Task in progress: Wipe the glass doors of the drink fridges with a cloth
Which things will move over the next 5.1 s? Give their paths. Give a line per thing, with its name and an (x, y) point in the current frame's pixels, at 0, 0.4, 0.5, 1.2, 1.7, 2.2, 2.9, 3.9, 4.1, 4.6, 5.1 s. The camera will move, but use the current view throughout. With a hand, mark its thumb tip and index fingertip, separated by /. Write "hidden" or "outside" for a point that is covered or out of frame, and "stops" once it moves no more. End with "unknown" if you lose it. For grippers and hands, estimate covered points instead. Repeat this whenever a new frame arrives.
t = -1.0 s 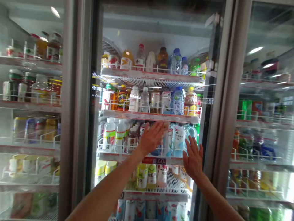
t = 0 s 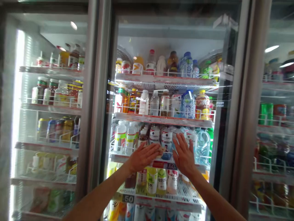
crumpled beige patterned cloth: (157, 150) (144, 145) (131, 128) (148, 132) (147, 104) (177, 108) (177, 95) (145, 115) (114, 98) (115, 120) (145, 161)
left hand: (150, 152)/(156, 146) (138, 148)/(144, 140) (134, 140)/(137, 131) (144, 137)/(148, 128) (155, 118)/(156, 107) (179, 124)/(184, 114) (184, 110)/(186, 99) (137, 119)/(139, 109) (124, 108)/(120, 97) (122, 132)/(119, 121) (140, 165)/(146, 158)
right hand: (175, 149)/(175, 138) (172, 147)/(171, 136) (171, 146)/(170, 135) (171, 142)/(170, 131) (189, 136)/(191, 124) (202, 132)/(206, 120) (209, 124)/(213, 111) (181, 117)/(183, 105) (182, 117)/(183, 106) (181, 126)/(183, 114) (185, 141)/(185, 130)

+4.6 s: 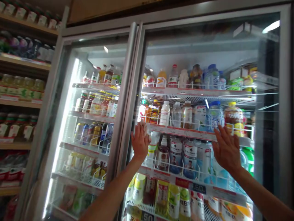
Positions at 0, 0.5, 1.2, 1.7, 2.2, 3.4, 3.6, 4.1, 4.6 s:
crumpled beige patterned cloth: (143, 129) (171, 176) (196, 132) (237, 161) (231, 164) (151, 178) (199, 182) (205, 183) (217, 170)
left hand: (149, 141)/(148, 131) (166, 180)/(172, 172) (204, 152)/(212, 142) (235, 181)/(243, 173) (236, 179)/(234, 164) (147, 164)/(150, 155) stops
right hand: (213, 142)/(216, 129) (220, 159)/(221, 146) (261, 177)/(261, 160) (271, 191)/(273, 173) (262, 203)/(260, 184) (155, 193)/(151, 179) (181, 195)/(180, 182) (187, 194)/(189, 183) (202, 183)/(205, 171)

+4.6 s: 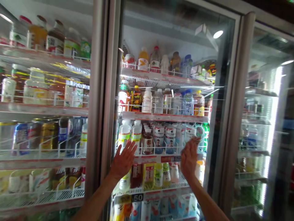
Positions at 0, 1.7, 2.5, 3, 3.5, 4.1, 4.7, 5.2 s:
crumpled beige patterned cloth: (193, 143) (203, 116) hidden hidden hidden (196, 98) (191, 111) (180, 104)
left hand: (134, 156)/(138, 146) (141, 129)/(141, 117) (147, 120)/(144, 108) (145, 119)/(143, 110) (144, 121)/(138, 110) (155, 116)/(155, 104) (192, 126)/(196, 115) unknown
right hand: (183, 155)/(186, 146) (193, 130)/(198, 121) unknown

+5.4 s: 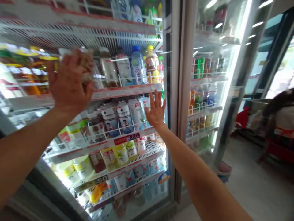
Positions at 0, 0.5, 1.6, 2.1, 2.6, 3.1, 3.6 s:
crumpled beige patterned cloth: (81, 66) (86, 54) (7, 9) (10, 12) (13, 15) (15, 18) (92, 44)
left hand: (90, 81)/(78, 62) (89, 68)/(90, 53) (59, 45)/(33, 11) unknown
right hand: (145, 107)/(150, 93) (145, 108)/(150, 95) (148, 101)/(150, 88) (150, 103)/(152, 92) (146, 103)/(151, 89) (145, 90)/(146, 74) (146, 89)/(147, 76)

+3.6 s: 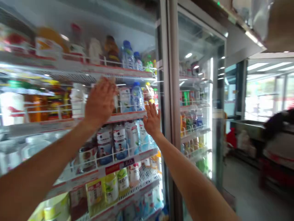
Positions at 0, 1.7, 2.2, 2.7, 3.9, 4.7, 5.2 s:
crumpled beige patterned cloth: (107, 86) (72, 59) outside (40, 63) (106, 99) (1, 95) (67, 101)
left hand: (114, 100)/(114, 87) (91, 78)/(92, 62) (47, 78)/(35, 54) (72, 81)/(64, 59) (107, 115)/(113, 102) (39, 104)/(17, 86) unknown
right hand: (145, 116)/(145, 105) (139, 105)/(141, 93) (140, 109)/(140, 97) (145, 110)/(147, 98) (148, 118)/(150, 106) stops

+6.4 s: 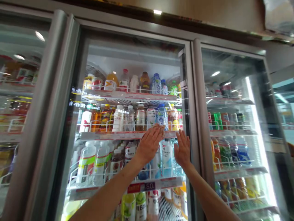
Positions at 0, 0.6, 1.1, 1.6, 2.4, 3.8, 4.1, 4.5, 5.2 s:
crumpled beige patterned cloth: (159, 130) (160, 128) (183, 165) (180, 172) (174, 163) (144, 108) (127, 99) (129, 100) (135, 74)
left hand: (158, 142)/(164, 131) (132, 149)/(128, 133) (133, 149)/(128, 134) (133, 149)/(129, 134) (122, 161)/(117, 148) (115, 158)/(114, 145) (107, 151)/(103, 139) (107, 152)/(103, 140) (68, 126)/(64, 111)
right hand: (176, 143)/(177, 132) (159, 136)/(156, 126) (180, 174)/(181, 161) (177, 180)/(178, 167) (174, 167)/(172, 155) (145, 114)/(142, 106) (132, 104)/(130, 95) (133, 107)/(129, 98) (128, 82)/(129, 74)

